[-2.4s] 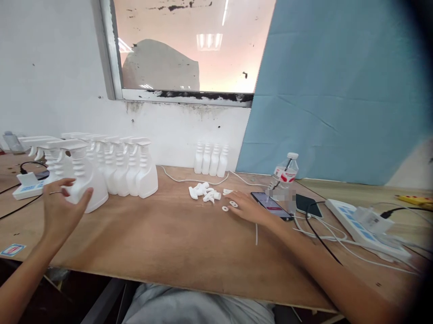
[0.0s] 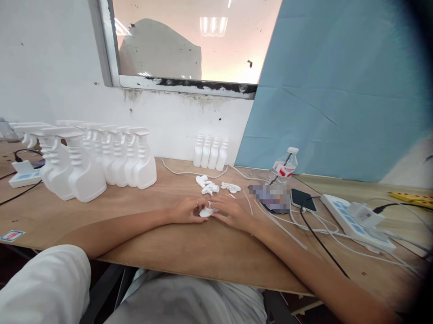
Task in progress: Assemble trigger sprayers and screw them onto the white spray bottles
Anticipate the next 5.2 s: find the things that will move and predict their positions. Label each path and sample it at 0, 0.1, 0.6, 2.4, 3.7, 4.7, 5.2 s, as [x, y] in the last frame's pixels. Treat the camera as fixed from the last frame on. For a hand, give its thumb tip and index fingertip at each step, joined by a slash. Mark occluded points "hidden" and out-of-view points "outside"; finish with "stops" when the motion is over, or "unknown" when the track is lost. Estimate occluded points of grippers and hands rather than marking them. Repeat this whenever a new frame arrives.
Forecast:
thin white dip tube: [251, 209] [251, 209] [251, 209] [230, 172] [225, 179] [217, 178] [219, 177]
left hand: [206, 219]/[209, 209] [206, 219]/[210, 209] [204, 217]/[209, 207] [205, 215]/[217, 201] [207, 216]/[215, 211] [206, 217]/[210, 215] [208, 214]/[212, 210]
right hand: [213, 213]/[206, 207] [213, 213]/[205, 206] [212, 212]/[204, 203] [220, 193]/[222, 192] [217, 195]/[218, 197] [212, 195]/[216, 201] [215, 195]/[217, 201]

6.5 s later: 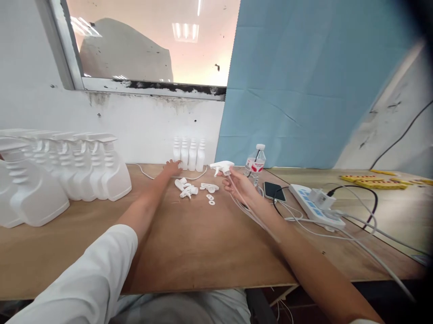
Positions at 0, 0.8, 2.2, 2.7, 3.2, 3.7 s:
white trigger sprayer head: [223, 167] [301, 100] [181, 149] stops
white plastic spray bottle: [177, 153] [171, 173] [169, 197] stops
thin white dip tube: [249, 207] [244, 120] hidden hidden hidden hidden
left hand: [183, 169]/[181, 162] [161, 188]/[161, 182] [165, 185]/[164, 176] [176, 148]/[178, 146] stops
right hand: [227, 168]/[225, 171] [290, 108]/[282, 107] [182, 162]/[177, 161] [179, 161]/[179, 158] stops

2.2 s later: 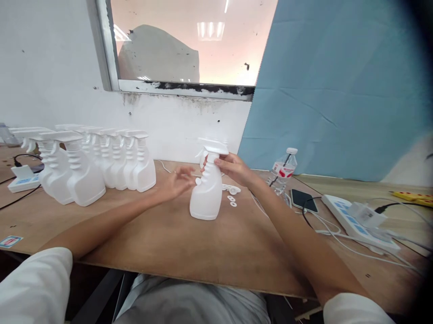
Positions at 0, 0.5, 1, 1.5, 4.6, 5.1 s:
white trigger sprayer head: [214, 148] [213, 149] [214, 150] [213, 151] [76, 141] [77, 140]
white plastic spray bottle: [207, 192] [206, 192] [206, 193] [206, 194] [92, 182] [93, 183]
left hand: [194, 181]/[192, 173] [210, 147]/[210, 144] stops
right hand: [215, 160]/[208, 159] [212, 159]/[209, 156] [210, 160]/[210, 155] [211, 159]/[209, 157] [100, 201]/[106, 190] [205, 195]/[197, 187]

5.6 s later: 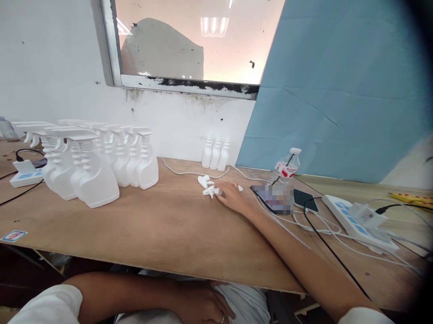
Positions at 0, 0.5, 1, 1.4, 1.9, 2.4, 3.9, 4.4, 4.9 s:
white trigger sprayer head: [212, 192] [202, 201] [200, 198] [200, 198] [200, 198] [200, 198] [195, 201] [196, 204] [196, 204]
small white gasket ring: [236, 202] [236, 202] [236, 202] [233, 206] [211, 190] [204, 188] [200, 192] [196, 192] [199, 189]
right hand: [218, 195]/[213, 189] [205, 199]/[205, 199] [234, 199]/[238, 202] [234, 208]/[234, 207] [214, 189]/[212, 192] [206, 188]/[203, 189] [203, 194]/[202, 191] [203, 209]/[192, 198] [202, 206]/[195, 196]

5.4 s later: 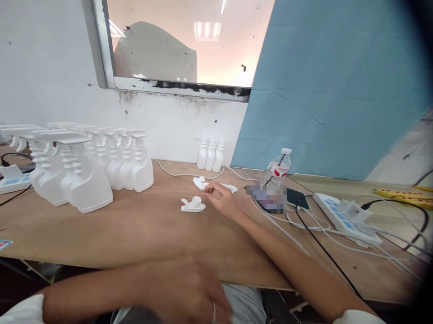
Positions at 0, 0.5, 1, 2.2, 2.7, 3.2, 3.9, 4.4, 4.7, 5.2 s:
thin white dip tube: hidden hidden hidden [249, 190] [225, 174] [205, 189] [212, 184] [212, 182] [208, 178] [207, 181]
small white gasket ring: [205, 189] [201, 200] hidden hidden hidden hidden hidden hidden hidden hidden
left hand: [210, 317]/outside [197, 209]/[199, 201] [196, 209]/[197, 202] [193, 214]/[197, 204] [195, 216]/[199, 204] stops
right hand: [205, 192]/[205, 193] [201, 198]/[198, 198] [199, 209]/[195, 204] [245, 200]/[246, 197] [236, 174]/[231, 168] [211, 183]/[215, 181] [210, 184]/[210, 190] [208, 185]/[208, 193] [199, 196]/[201, 199] [197, 200]/[201, 204]

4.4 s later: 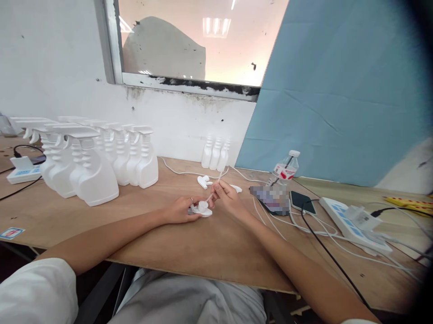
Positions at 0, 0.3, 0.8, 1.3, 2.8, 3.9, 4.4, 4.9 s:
white trigger sprayer head: [202, 210] [202, 210] [201, 210] [203, 206] [356, 155] [243, 152] [234, 154] [230, 152]
white plastic spray bottle: [206, 154] [206, 154] [206, 154] [206, 154] [199, 167] [225, 198] [224, 200] [220, 200]
thin white dip tube: [218, 181] [213, 177] [212, 180] [203, 169] [278, 148] hidden hidden hidden
left hand: [200, 215]/[207, 204] [200, 215]/[206, 202] [200, 215]/[204, 202] [204, 209]/[202, 189] [187, 175]/[189, 174] [206, 211]/[204, 209] outside unknown
right hand: [214, 184]/[213, 192] [204, 195]/[206, 197] [201, 198]/[206, 203] [212, 193]/[205, 186] [338, 160]/[343, 154] [240, 162]/[233, 161] [236, 162]/[223, 161] [226, 163]/[216, 159]

